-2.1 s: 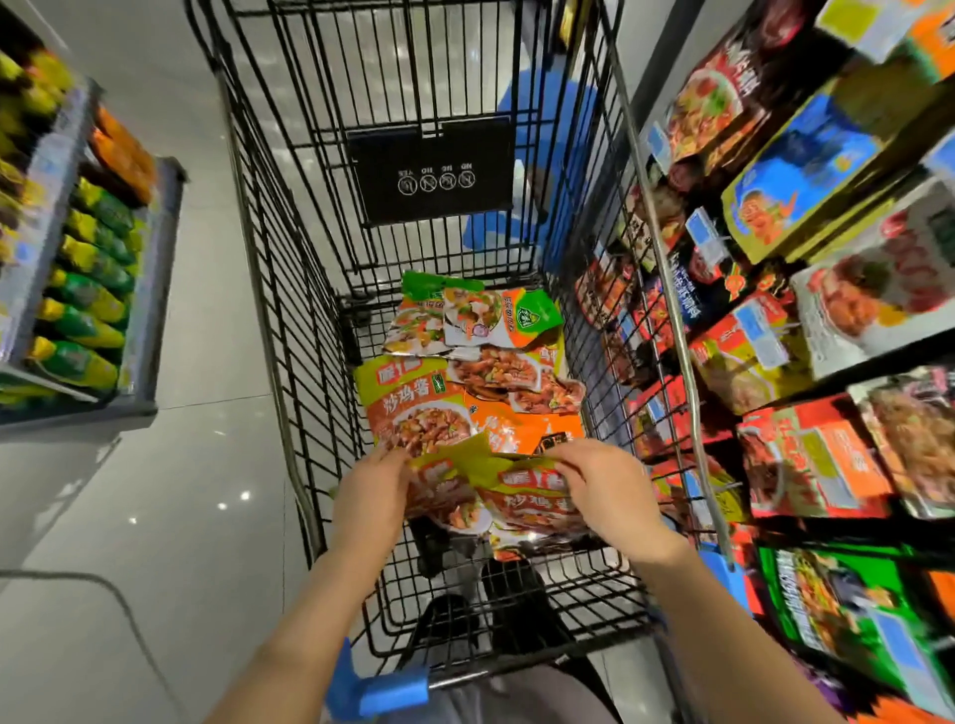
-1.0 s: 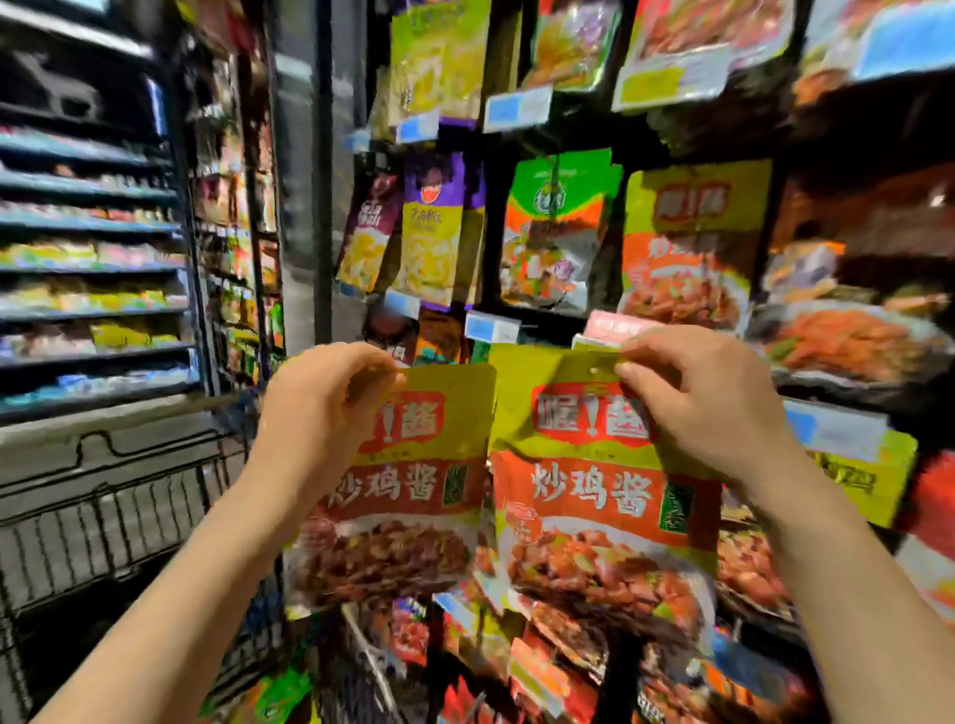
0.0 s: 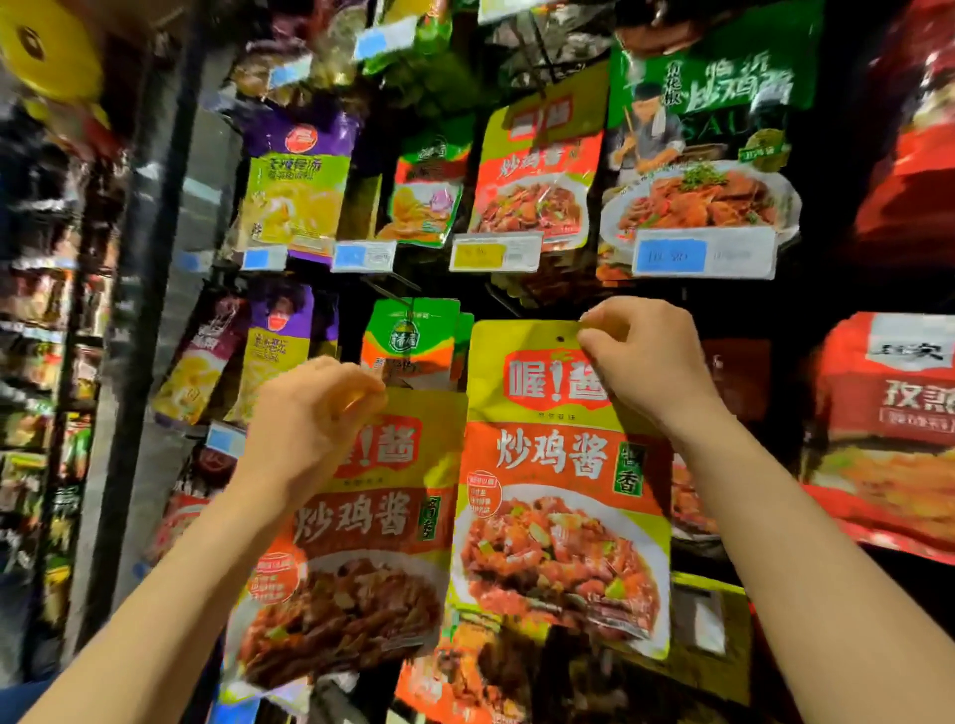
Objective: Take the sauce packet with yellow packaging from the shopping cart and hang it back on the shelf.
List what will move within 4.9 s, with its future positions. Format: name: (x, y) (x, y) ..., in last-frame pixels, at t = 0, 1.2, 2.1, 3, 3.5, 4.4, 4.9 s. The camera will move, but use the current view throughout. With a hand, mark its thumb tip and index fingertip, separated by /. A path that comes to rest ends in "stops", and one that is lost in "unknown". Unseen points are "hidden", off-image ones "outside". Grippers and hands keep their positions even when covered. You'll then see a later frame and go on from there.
yellow and red sauce packet: (564, 485) (471, 397) (495, 400) (535, 399) (545, 406) stops
yellow and red sauce packet: (351, 537) (314, 465) (328, 470) (350, 488) (410, 481) (480, 469) (454, 392)
left hand: (380, 400)/(382, 394) (348, 366)/(344, 361) (359, 362)/(358, 356) (378, 379)/(378, 370) (432, 359)/(433, 349) (450, 326)/(437, 315) (451, 261)/(427, 254)
right hand: (582, 324)/(577, 319) (509, 292)/(502, 274) (451, 427)/(459, 383) (518, 437)/(505, 386) (532, 296)/(501, 319) (518, 313)/(514, 310) (512, 293)/(532, 270)

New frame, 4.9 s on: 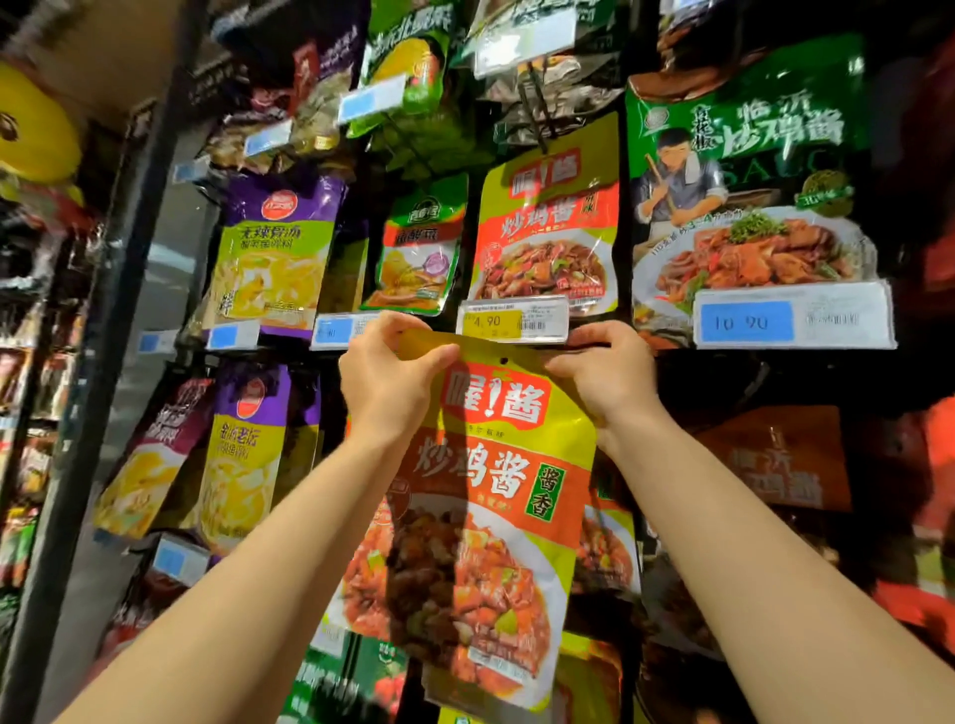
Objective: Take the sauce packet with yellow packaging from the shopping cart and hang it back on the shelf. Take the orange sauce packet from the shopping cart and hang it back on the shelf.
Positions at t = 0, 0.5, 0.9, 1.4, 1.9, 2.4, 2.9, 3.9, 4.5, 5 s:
yellow and red sauce packet: (475, 508) (485, 508) (488, 518) (510, 517) (556, 489) (569, 490) (561, 524) hidden hidden hidden
left hand: (460, 337)/(431, 330) (458, 341)/(428, 338) (466, 366)/(436, 349) (505, 488)/(499, 430) (531, 552)/(533, 469) (516, 544)/(531, 499) (318, 653)/(319, 647) unknown
right hand: (536, 370)/(560, 342) (545, 354)/(564, 326) (554, 375)/(555, 352) (521, 448)/(529, 399) (593, 550)/(549, 487) (597, 511)/(555, 488) (362, 637)/(352, 588) unknown

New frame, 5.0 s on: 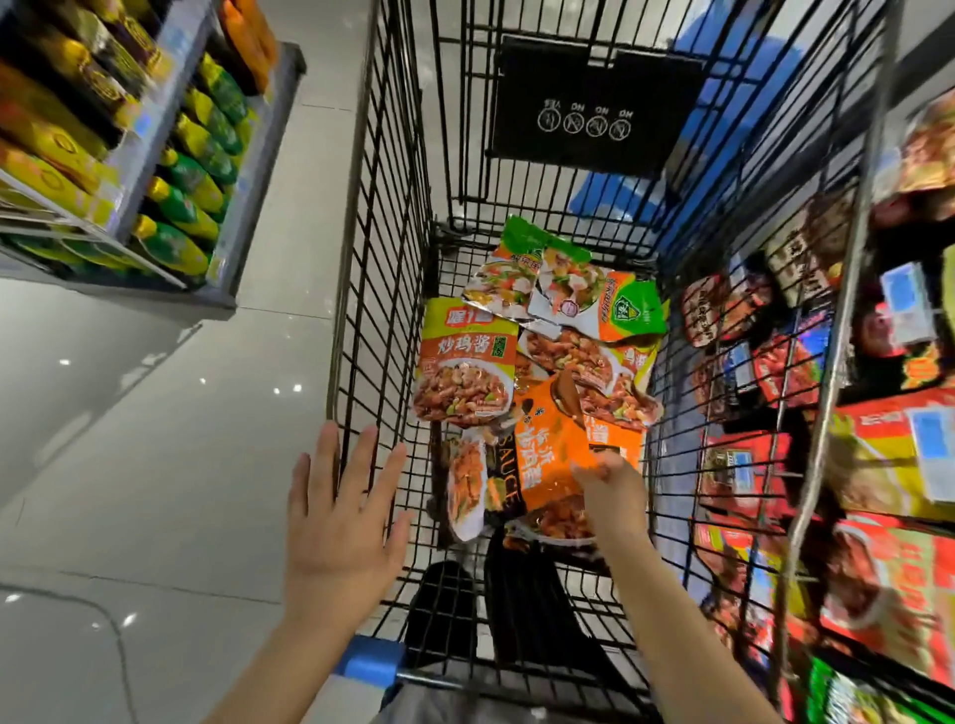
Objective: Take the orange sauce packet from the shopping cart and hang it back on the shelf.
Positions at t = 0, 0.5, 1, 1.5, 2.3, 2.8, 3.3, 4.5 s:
orange and black sauce packet: (522, 463) (619, 508) (628, 488) (635, 495) (613, 493) (615, 453) (654, 485) hidden
orange and black sauce packet: (575, 508) (575, 508) (575, 508) (594, 437) (636, 475) (593, 487) hidden hidden
left hand: (402, 509)/(394, 450) (551, 442)/(544, 407) (559, 400)/(558, 366) (552, 404)/(542, 396) (503, 471)/(517, 450) (490, 486)/(491, 476) (504, 469)/(518, 440) unknown
right hand: (574, 461)/(575, 474) (697, 537)/(700, 513) (738, 500)/(730, 488) (738, 494)/(733, 484) (741, 537)/(734, 527) (723, 520)/(701, 474) (745, 514)/(744, 490) unknown

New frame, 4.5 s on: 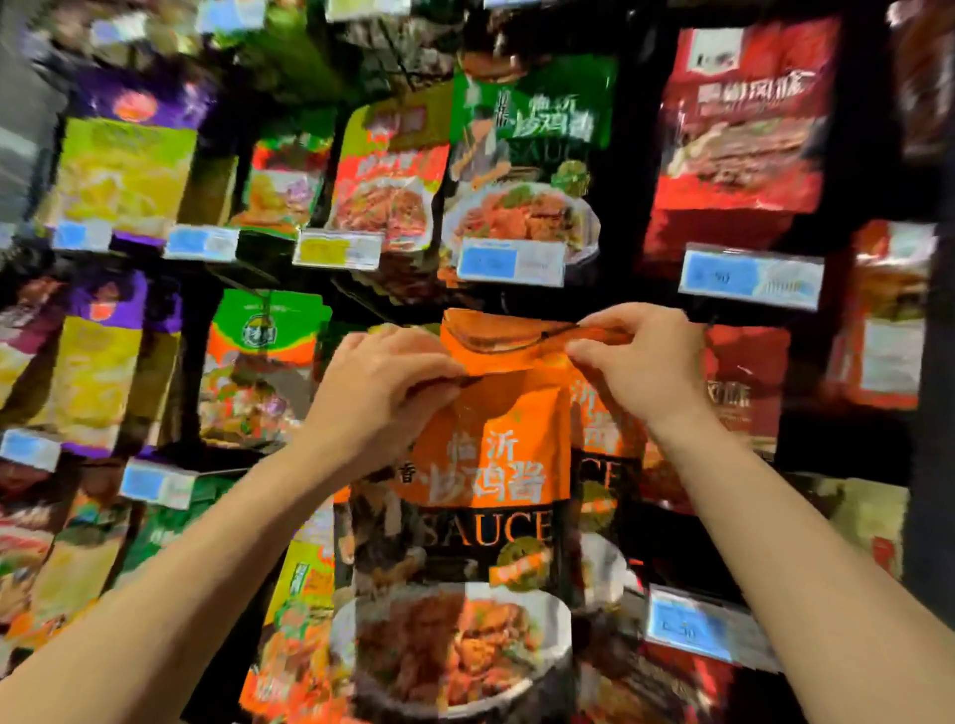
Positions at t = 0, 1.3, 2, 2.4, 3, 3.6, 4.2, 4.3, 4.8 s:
orange and black sauce packet: (575, 440) (510, 387) (518, 424) (514, 422) (513, 436) hidden hidden hidden hidden
orange and black sauce packet: (455, 545) (459, 501) (400, 475) (362, 501) (372, 510) (509, 464) (507, 440) (508, 451) (510, 455)
left hand: (459, 389)/(466, 379) (455, 349)/(461, 343) (355, 327)/(362, 314) (318, 340)/(325, 323) (357, 349)/(365, 335) (461, 326)/(459, 292) (477, 361)/(472, 308) (477, 366)/(468, 313) (490, 376)/(482, 335)
right hand: (568, 340)/(575, 319) (531, 337)/(564, 308) (473, 446)/(479, 397) (472, 475)/(482, 403) (518, 347)/(487, 364) (568, 339)/(589, 322) (568, 324)/(590, 292) (560, 323)/(584, 293) (487, 393)/(534, 337)

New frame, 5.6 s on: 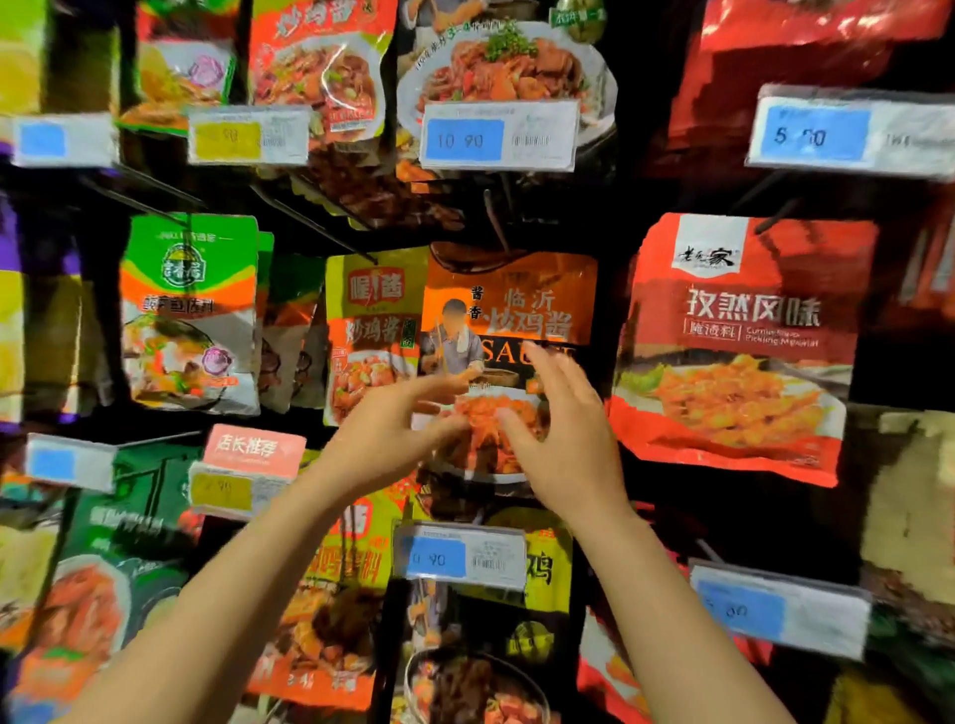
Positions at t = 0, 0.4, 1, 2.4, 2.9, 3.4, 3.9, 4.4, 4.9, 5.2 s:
left hand: (470, 418)/(474, 383) (278, 638)/(284, 612) unknown
right hand: (501, 406)/(523, 340) (338, 568)/(345, 518) unknown

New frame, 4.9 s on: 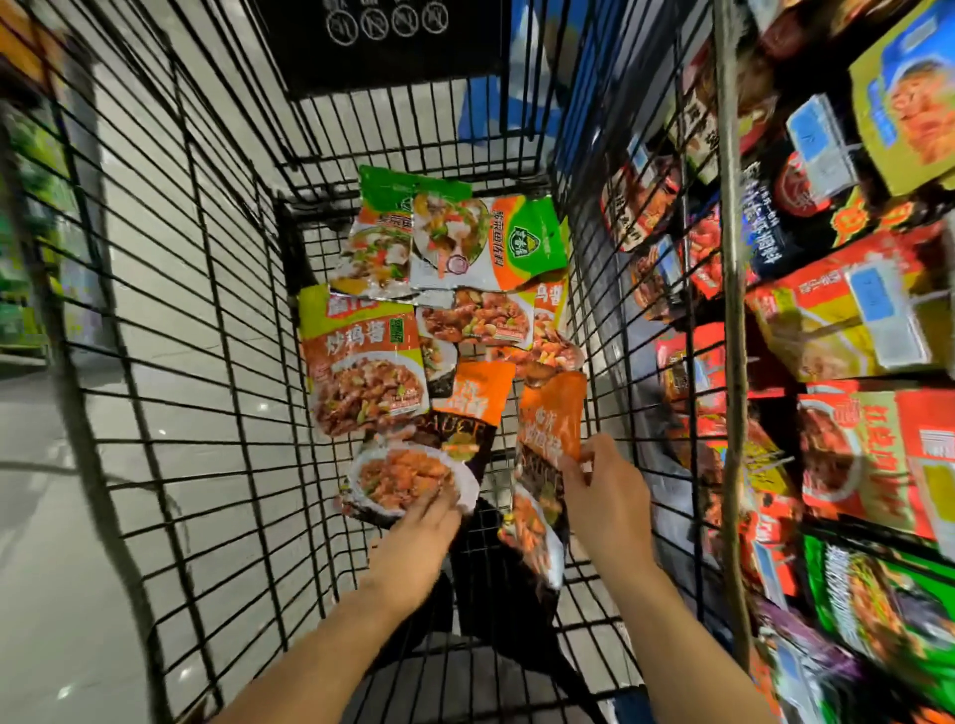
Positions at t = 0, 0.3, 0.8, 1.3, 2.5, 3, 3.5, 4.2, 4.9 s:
orange and black sauce packet: (545, 478) (544, 483) (543, 474) (543, 475) (540, 480) (534, 486) (541, 544) hidden hidden
orange and black sauce packet: (433, 445) (436, 487) (460, 483) (457, 480) (449, 490) (433, 501) (406, 559) hidden hidden
left hand: (418, 552)/(460, 501) (458, 533)/(468, 508) (491, 435)/(489, 392) (482, 455)/(483, 398) (471, 458)/(484, 405) (432, 427)/(452, 423) (397, 486)/(424, 464) unknown
right hand: (564, 450)/(575, 459) (572, 453)/(585, 462) (563, 451)/(576, 463) (564, 455)/(580, 468) (565, 457)/(577, 467) (555, 462)/(567, 472) (577, 540)/(589, 578) unknown

